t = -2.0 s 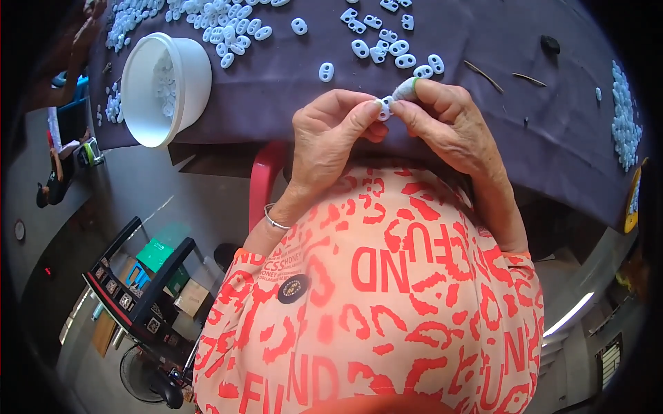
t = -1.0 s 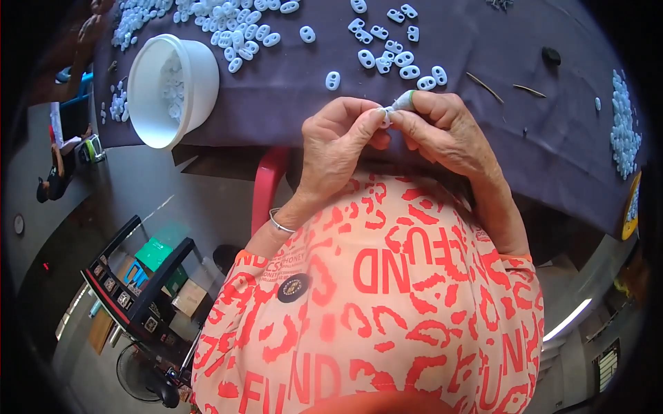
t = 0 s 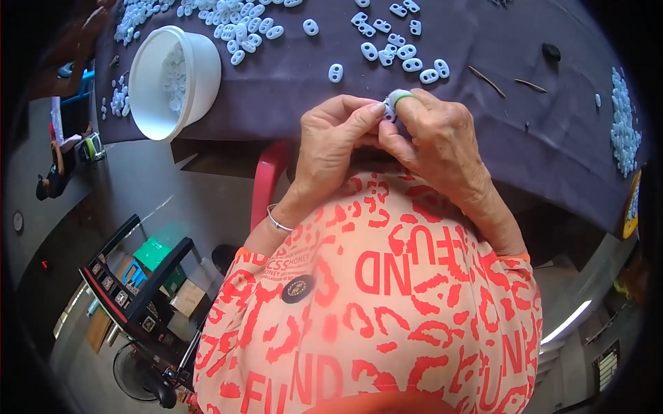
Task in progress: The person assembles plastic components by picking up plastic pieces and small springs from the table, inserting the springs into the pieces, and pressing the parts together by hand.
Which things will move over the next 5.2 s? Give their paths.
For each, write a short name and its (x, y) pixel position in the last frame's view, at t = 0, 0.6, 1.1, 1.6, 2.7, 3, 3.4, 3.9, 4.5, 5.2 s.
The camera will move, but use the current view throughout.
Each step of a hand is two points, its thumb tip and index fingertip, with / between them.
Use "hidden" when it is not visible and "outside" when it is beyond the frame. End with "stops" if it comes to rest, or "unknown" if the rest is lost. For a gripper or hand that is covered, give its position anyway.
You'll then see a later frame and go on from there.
white oval cord-lock housing: (388, 110) (385, 109) (382, 112) (384, 111) (381, 111) (382, 107) (384, 111) (386, 90) hidden hidden
white plastic insert with spring: hidden hidden hidden hidden hidden (386, 105) (390, 106) (424, 85) (418, 77) (414, 84)
left hand: (372, 104)/(380, 106) (371, 105)/(378, 107) (372, 111)/(377, 108) (372, 108)/(376, 109) (371, 107)/(374, 108) (366, 103)/(373, 106) (373, 104)/(379, 106) (387, 91)/(386, 88) (405, 84)/(405, 79) (398, 88)/(398, 86)
right hand: (388, 121)/(405, 114) (384, 121)/(398, 119) (380, 125)/(393, 121) (385, 124)/(397, 116) (379, 123)/(393, 121) (390, 115)/(395, 111) (396, 105)/(393, 107) (433, 81)/(426, 88) (427, 76)/(419, 84) (419, 86)/(415, 97)

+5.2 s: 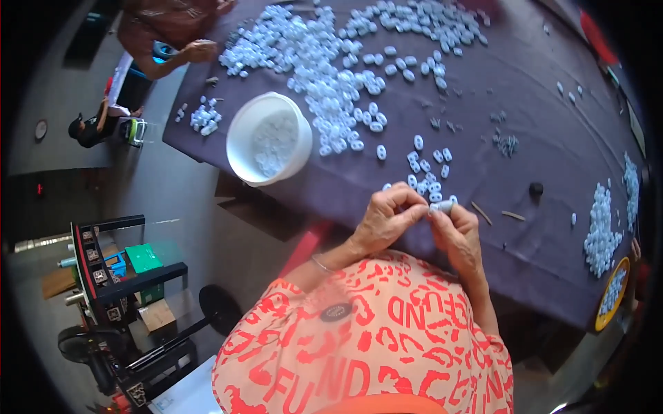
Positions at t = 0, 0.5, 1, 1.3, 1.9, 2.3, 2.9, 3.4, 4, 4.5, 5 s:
white plastic insert with spring: (432, 209) (424, 195) (416, 206) (419, 220) (421, 218) (423, 217) (438, 217) (429, 213) (418, 220) (416, 223) hidden
white oval cord-lock housing: (387, 187) (387, 187) (387, 187) (387, 187) (387, 187) (387, 187) (388, 188) (403, 210) (404, 220) stops
left hand: (421, 210)/(421, 208) (416, 200)/(416, 197) (405, 210)/(405, 210) (408, 228)/(407, 225) (410, 218)/(411, 216) (414, 220)/(413, 222) (384, 193)/(380, 184) (394, 205)/(400, 200) (397, 214)/(400, 212) stops
right hand: (435, 211)/(430, 218) (428, 198)/(425, 205) (418, 208)/(414, 214) (424, 221)/(419, 226) (427, 219)/(421, 224) (425, 221)/(421, 223) (441, 218)/(436, 222) (432, 218)/(430, 222) (422, 225)/(420, 228) (421, 226)/(418, 230) unknown

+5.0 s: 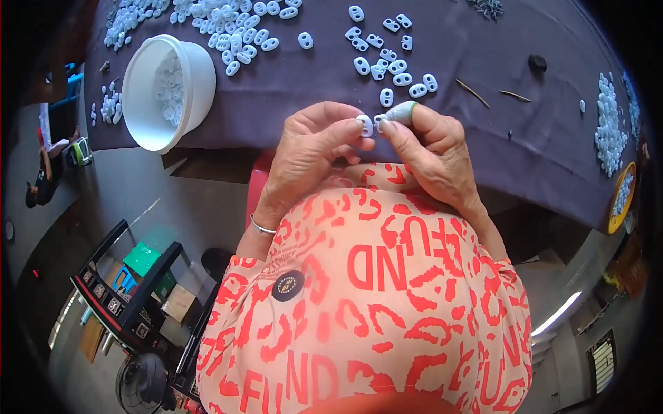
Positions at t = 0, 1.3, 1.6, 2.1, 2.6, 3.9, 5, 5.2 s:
left hand: (355, 120)/(359, 116) (358, 124)/(362, 120) (358, 125)/(362, 119) (359, 128)/(363, 123) (360, 128)/(362, 121) (345, 118)/(354, 114) (356, 132)/(360, 132) (355, 134)/(360, 132)

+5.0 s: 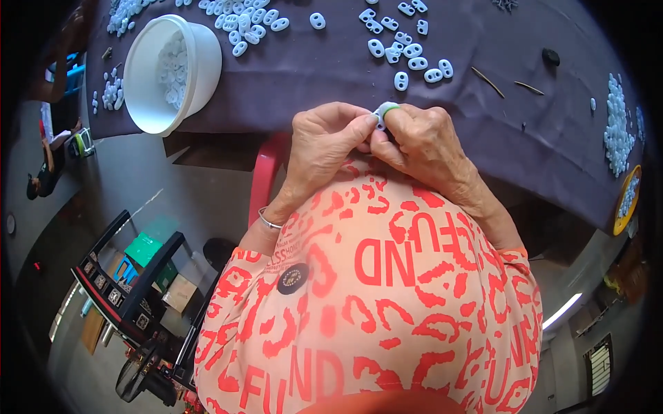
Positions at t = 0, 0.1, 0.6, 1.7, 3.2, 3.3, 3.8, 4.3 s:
white oval cord-lock housing: (379, 120) (379, 120) (375, 121) (377, 121) (331, 64) stops
white oval cord-lock housing: (317, 21) (317, 21) (317, 21) (317, 21) (317, 21) (318, 17) (368, 78) (369, 85)
left hand: (368, 116)/(372, 116) (368, 118)/(372, 117) (364, 118)/(369, 119) (367, 118)/(371, 120) (328, 31)/(307, 25) (327, 25)/(308, 20) (362, 90)/(366, 83) (365, 96)/(354, 82)
right hand: (377, 129)/(394, 128) (376, 131)/(391, 127) (374, 132)/(388, 128) (377, 132)/(389, 130) (431, 81)/(425, 86) (431, 83)/(426, 87) (430, 92)/(423, 91) (430, 95)/(423, 95)

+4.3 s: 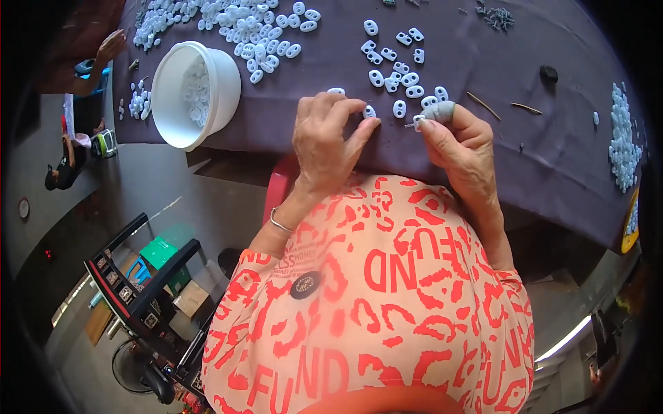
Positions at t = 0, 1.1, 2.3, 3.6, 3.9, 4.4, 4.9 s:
white plastic insert with spring: (418, 122) (397, 125) (387, 134) (383, 121) hidden hidden hidden
white oval cord-lock housing: (369, 113) (378, 133) (379, 138) (378, 126) (381, 138) stops
left hand: (368, 122)/(358, 109) (371, 134)/(372, 123) (373, 137)/(374, 130) (364, 121)/(367, 119) (370, 131)/(371, 129) (368, 133)/(378, 132) (369, 131)/(376, 132)
right hand: (425, 121)/(419, 121) (404, 129)/(404, 131) (392, 134)/(391, 139) (379, 143)/(395, 130) (381, 150)/(399, 141) (380, 146)/(398, 144) (378, 144)/(392, 142)

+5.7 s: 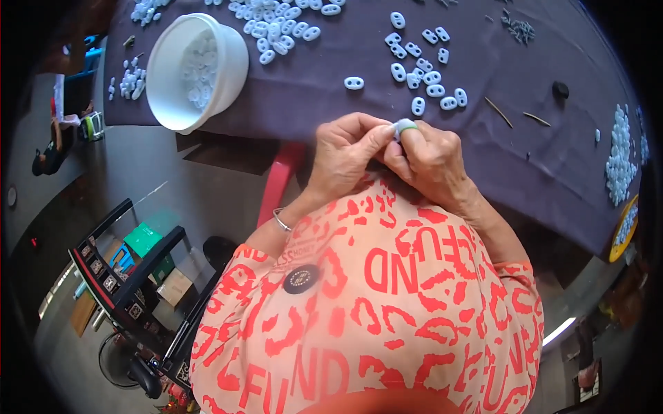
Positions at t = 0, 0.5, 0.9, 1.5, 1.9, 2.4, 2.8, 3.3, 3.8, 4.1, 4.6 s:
white plastic insert with spring: hidden (395, 136) (320, 28) hidden hidden hidden hidden hidden hidden hidden hidden
white oval cord-lock housing: (396, 131) (391, 139) (318, 26) hidden hidden hidden hidden hidden hidden hidden hidden
white two-hole plastic insert: (413, 49) (413, 49) (413, 49) (409, 51) (427, 41) (481, 88) (486, 104) (464, 97) (430, 109) (422, 122) (421, 126)
small metal spring: hidden hidden hidden hidden hidden hidden outside (394, 12) (403, 96) (408, 118) (409, 122)
left hand: (386, 127)/(392, 131) (380, 133)/(385, 134) (311, 18)/(312, 15) (366, 82)/(353, 59) (347, 99)/(336, 80) (370, 59)/(363, 42) outside (394, 15)/(388, 10) (397, 103)/(393, 81) (403, 127)/(400, 103) (406, 130)/(402, 107)
right hand: (392, 141)/(406, 142) (398, 148)/(406, 138) (452, 108)/(455, 102) (413, 54)/(420, 47) (431, 51)/(434, 47) (481, 91)/(480, 75) (486, 109)/(484, 101) (463, 106)/(458, 99) (435, 112)/(427, 103) (429, 128)/(421, 119) (429, 131)/(422, 123)

